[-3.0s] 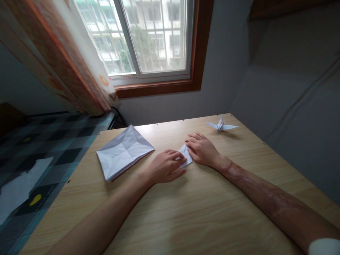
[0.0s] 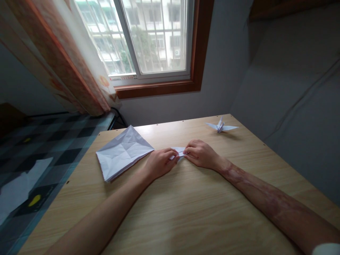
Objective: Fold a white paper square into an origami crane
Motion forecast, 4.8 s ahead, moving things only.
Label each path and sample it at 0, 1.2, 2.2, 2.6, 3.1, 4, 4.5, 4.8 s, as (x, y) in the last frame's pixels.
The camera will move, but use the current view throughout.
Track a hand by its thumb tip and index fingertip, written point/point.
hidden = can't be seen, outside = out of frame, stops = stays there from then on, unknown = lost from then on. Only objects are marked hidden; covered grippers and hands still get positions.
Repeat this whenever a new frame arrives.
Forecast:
right hand: (185, 156)/(185, 156) (190, 152)/(183, 152) (184, 158)/(178, 156) (186, 158)/(182, 158) (185, 160)/(187, 159) (185, 159)/(184, 158) stops

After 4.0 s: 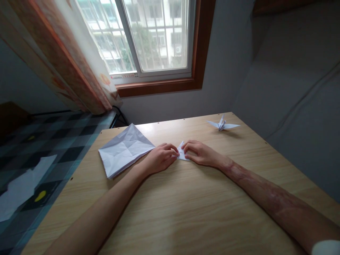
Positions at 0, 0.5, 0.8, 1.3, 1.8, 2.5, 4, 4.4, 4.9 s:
left hand: (177, 158)/(180, 158) (181, 156)/(181, 157) (180, 156)/(181, 156) (182, 158)/(184, 149) (184, 162)/(189, 151) (186, 174)/(182, 149) (171, 155)/(173, 155) (177, 157)/(175, 152) (175, 153)/(179, 152)
right hand: (186, 157)/(185, 157) (183, 158)/(184, 153) (186, 155)/(186, 154) (189, 152)/(188, 154) (193, 152)/(185, 154) (190, 156)/(182, 143) (187, 160)/(184, 155) (188, 159)/(191, 164) (189, 154)/(184, 151)

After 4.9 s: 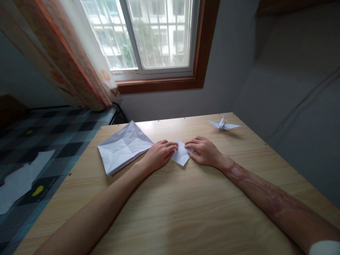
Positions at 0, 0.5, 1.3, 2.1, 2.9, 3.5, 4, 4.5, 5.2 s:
small folded white origami paper: (181, 154) (179, 152) (178, 152) (175, 153) (174, 148) (170, 147) (171, 150) (173, 152) (173, 153)
left hand: (174, 151)/(178, 150) (178, 156)/(176, 156) (178, 163)/(175, 161) (170, 161)/(169, 160) (167, 150)/(166, 148) (164, 145)/(163, 144) (172, 143)/(171, 151) (173, 145)/(176, 148) (171, 148)/(167, 150)
right hand: (189, 153)/(183, 149) (188, 158)/(184, 153) (188, 160)/(184, 153) (188, 161)/(185, 154) (186, 165)/(178, 158) (180, 174)/(173, 159) (179, 176)/(171, 160) (178, 171)/(173, 156) (178, 175)/(171, 155)

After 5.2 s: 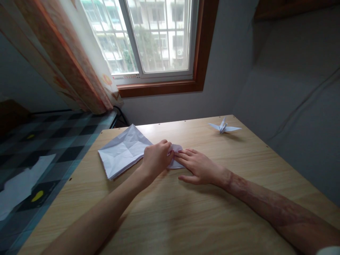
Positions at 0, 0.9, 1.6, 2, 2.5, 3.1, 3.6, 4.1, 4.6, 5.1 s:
small folded white origami paper: (175, 157) (170, 155) (169, 158) (171, 159) (171, 160) (176, 160) (180, 156) (178, 155) (179, 155) (182, 154)
left hand: (172, 151)/(168, 154) (162, 148)/(163, 150) (157, 147)/(156, 148) (155, 152)/(153, 150) (149, 157)/(151, 158) (173, 159)/(179, 154) (175, 162)/(180, 151) (162, 158)/(164, 160) (170, 156)/(179, 153) (185, 168)/(183, 148)
right hand: (179, 179)/(172, 158) (180, 176)/(169, 164) (183, 172)/(178, 169) (185, 161)/(180, 161) (186, 161)/(178, 160) (187, 161)/(181, 162) (192, 155)/(187, 155) (191, 156)/(187, 156) (191, 155)/(188, 156) (191, 156)/(183, 153)

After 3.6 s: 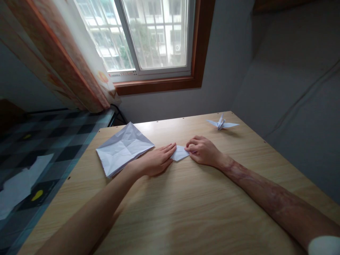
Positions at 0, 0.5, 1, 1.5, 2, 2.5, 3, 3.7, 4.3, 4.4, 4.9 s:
left hand: (174, 159)/(179, 149) (160, 155)/(163, 158) (168, 154)/(178, 150) (183, 165)/(181, 145) (167, 160)/(169, 157) (175, 156)/(174, 159) (181, 162)/(180, 155) (177, 155)/(172, 158) (176, 153)/(176, 151) stops
right hand: (190, 152)/(185, 152) (190, 152)/(186, 153) (189, 152)/(186, 153) (189, 153)/(182, 150) (189, 151)/(184, 149) (185, 160)/(181, 148) (185, 158)/(179, 156) (184, 157)/(184, 160) (184, 156)/(181, 150) (185, 156)/(180, 144) (184, 155)/(178, 149)

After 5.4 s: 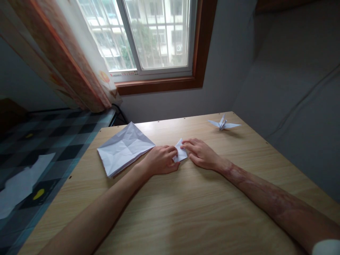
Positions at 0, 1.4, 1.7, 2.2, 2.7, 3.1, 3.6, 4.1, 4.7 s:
left hand: (178, 162)/(177, 158) (175, 153)/(176, 153) (176, 157)/(177, 158) (173, 155)/(175, 155) (174, 155)/(183, 150) (182, 158)/(182, 150) (174, 157)/(176, 152) (182, 158)/(175, 157) (181, 156)/(176, 158)
right hand: (190, 154)/(180, 149) (188, 149)/(190, 150) (188, 149)/(190, 150) (187, 150)/(189, 151) (187, 153)/(182, 152) (187, 150)/(191, 156) (190, 154)/(185, 150) (192, 156)/(184, 150) (191, 156)/(183, 148)

